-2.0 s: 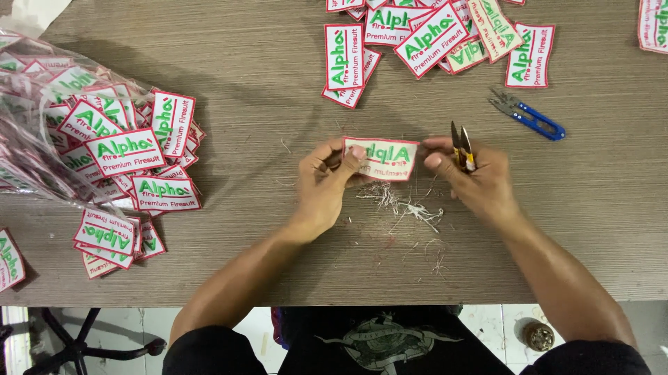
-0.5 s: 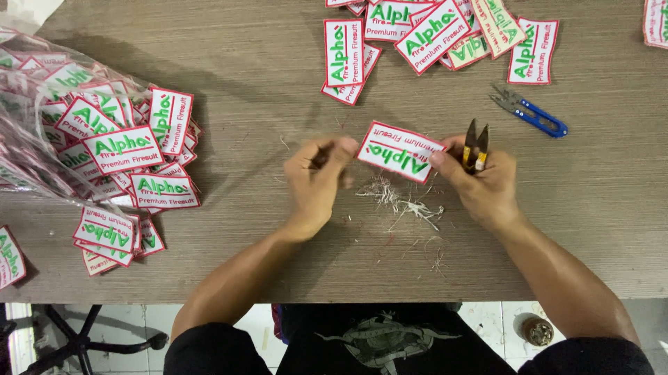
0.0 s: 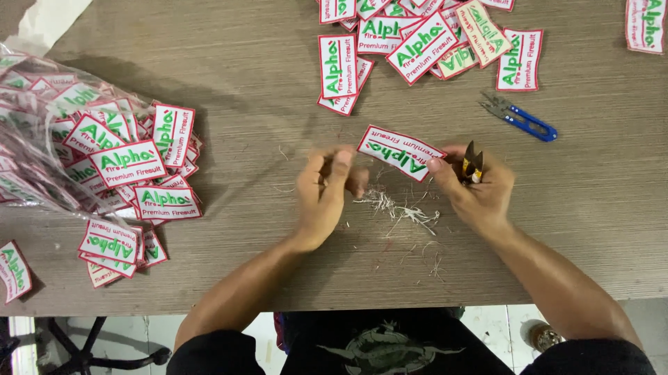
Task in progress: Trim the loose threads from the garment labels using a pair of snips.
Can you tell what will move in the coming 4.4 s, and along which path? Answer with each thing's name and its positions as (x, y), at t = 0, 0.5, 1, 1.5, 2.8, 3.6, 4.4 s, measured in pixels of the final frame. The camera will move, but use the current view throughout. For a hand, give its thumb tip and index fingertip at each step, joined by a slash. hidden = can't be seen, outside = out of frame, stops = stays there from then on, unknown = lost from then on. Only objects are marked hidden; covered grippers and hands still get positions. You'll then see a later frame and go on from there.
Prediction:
yellow-handled thread snips: (472, 166) (475, 153) (478, 147) (476, 117) (455, 135) (451, 138) (443, 149)
red-bordered Alpha label: (402, 153) (401, 152) (395, 164) (400, 75) (388, 71) stops
red-bordered Alpha label: hidden hidden hidden hidden hidden (304, 151) (377, 130)
red-bordered Alpha label: (172, 134) (172, 134) (172, 134) (172, 134) (216, 140) (243, 130) (241, 129)
left hand: (347, 157)/(358, 157) (349, 160)/(351, 141) (374, 167)/(376, 166) (410, 225)/(403, 160) (248, 163)/(199, 129) (308, 157)/(293, 130) (368, 127)/(364, 129)
right hand: (429, 162)/(441, 154) (433, 153)/(439, 150) (448, 144)/(440, 147) (438, 122)/(459, 86) (432, 128)/(420, 133) (427, 131)/(417, 135) (408, 161)/(414, 140)

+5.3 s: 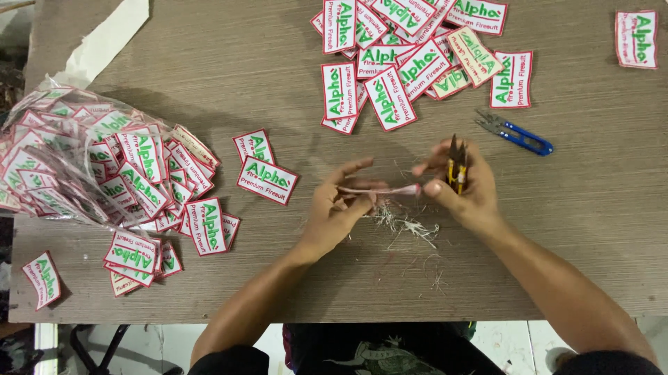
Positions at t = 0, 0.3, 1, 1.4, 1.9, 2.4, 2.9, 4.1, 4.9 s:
yellow-handled thread snips: (457, 167) (448, 177) (433, 185) (449, 220) (439, 183) (432, 180) (421, 189) (426, 196) (437, 184)
red-bordered Alpha label: (378, 191) (381, 185) (391, 203) (362, 179) (371, 186) (365, 186) (362, 189) (364, 198) (367, 201)
left hand: (374, 197)/(371, 161) (377, 196)/(377, 193) (388, 208)/(385, 210) (362, 177)/(365, 178) (376, 189)/(378, 191) (367, 188)/(366, 189) (363, 188)/(367, 187) (382, 206)/(377, 192) (385, 209)/(381, 190)
right hand: (424, 182)/(434, 147) (408, 187)/(414, 179) (399, 194)/(405, 175) (425, 237)/(425, 241) (406, 181)/(411, 180) (421, 188)/(430, 171) (410, 193)/(417, 179) (409, 198)/(427, 189) (427, 190)/(435, 183)

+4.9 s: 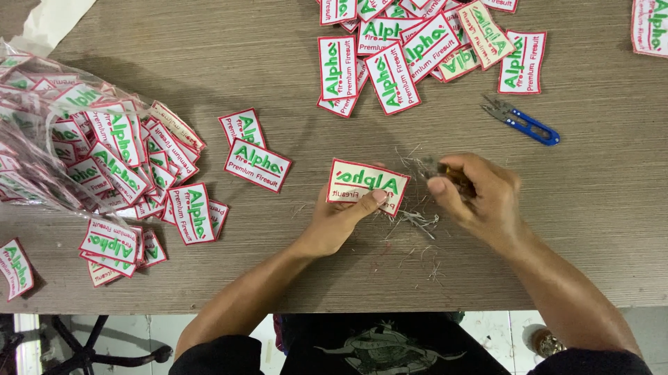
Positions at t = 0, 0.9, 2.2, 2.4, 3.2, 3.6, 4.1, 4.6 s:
yellow-handled thread snips: (443, 172) (425, 190) (456, 167) (427, 187) (424, 191) (420, 200) (427, 192) (437, 185)
red-bordered Alpha label: (367, 187) (365, 186) (360, 184) (352, 183) (356, 186) (357, 184) (355, 186) (360, 188)
left hand: (386, 198)/(382, 176) (384, 195)/(379, 185) (374, 195)/(370, 188) (369, 191)/(365, 181) (369, 200)/(367, 188) (366, 198)/(364, 184) (373, 198)/(370, 183) (382, 197)/(377, 187)
right hand: (432, 178)/(440, 170) (407, 190)/(421, 181) (443, 170)/(443, 160) (411, 192)/(427, 178) (403, 190)/(422, 180) (401, 199)/(418, 193) (403, 194)/(422, 185) (422, 192)/(436, 179)

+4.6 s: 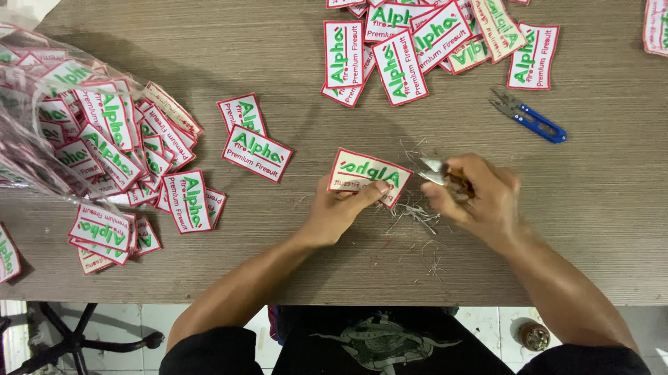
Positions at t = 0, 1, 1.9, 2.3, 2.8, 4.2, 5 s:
yellow-handled thread snips: (447, 177) (436, 179) (437, 176) (426, 177) (429, 180) (437, 183) (447, 177)
red-bordered Alpha label: (368, 178) (383, 177) (404, 168) (413, 174) (413, 173) (399, 187) (400, 195)
left hand: (391, 188)/(385, 178) (399, 189)/(390, 178) (383, 169)/(380, 154) (392, 179)/(393, 165) (391, 179)/(391, 166) (378, 179)/(380, 162) (402, 203)/(400, 172)
right hand: (431, 184)/(445, 171) (410, 176)/(417, 174) (426, 185)/(442, 168) (413, 177)/(430, 164) (416, 179)/(436, 165) (424, 184)/(441, 168) (423, 172)/(430, 173)

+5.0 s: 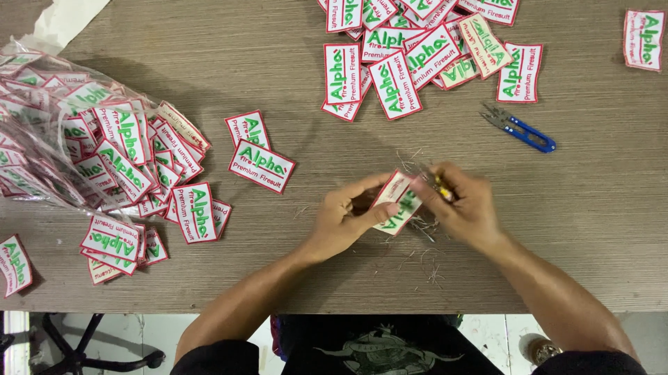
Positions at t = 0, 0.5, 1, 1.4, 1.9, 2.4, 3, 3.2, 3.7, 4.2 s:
yellow-handled thread snips: (438, 185) (476, 155) (432, 174) (423, 183) (427, 186) (427, 190) (425, 193) (434, 188) (420, 199) (441, 180)
red-bordered Alpha label: (395, 203) (416, 166) (396, 178) (397, 186) (394, 189) (396, 186) (404, 186) (401, 179) (403, 190) (405, 200)
left hand: (396, 211)/(394, 181) (366, 176)/(352, 137) (386, 189)/(381, 166) (383, 192)/(384, 174) (381, 195)/(377, 169) (386, 194)/(379, 163) (373, 193)/(375, 164) (374, 183)/(381, 165) stops
right hand: (416, 182)/(422, 182) (456, 148)/(452, 158) (419, 176)/(439, 157) (412, 188)/(425, 172) (410, 193)/(425, 178) (412, 188)/(423, 184) (410, 198)/(426, 184) (427, 196)/(436, 179) (405, 198)/(418, 187) (401, 198)/(420, 167)

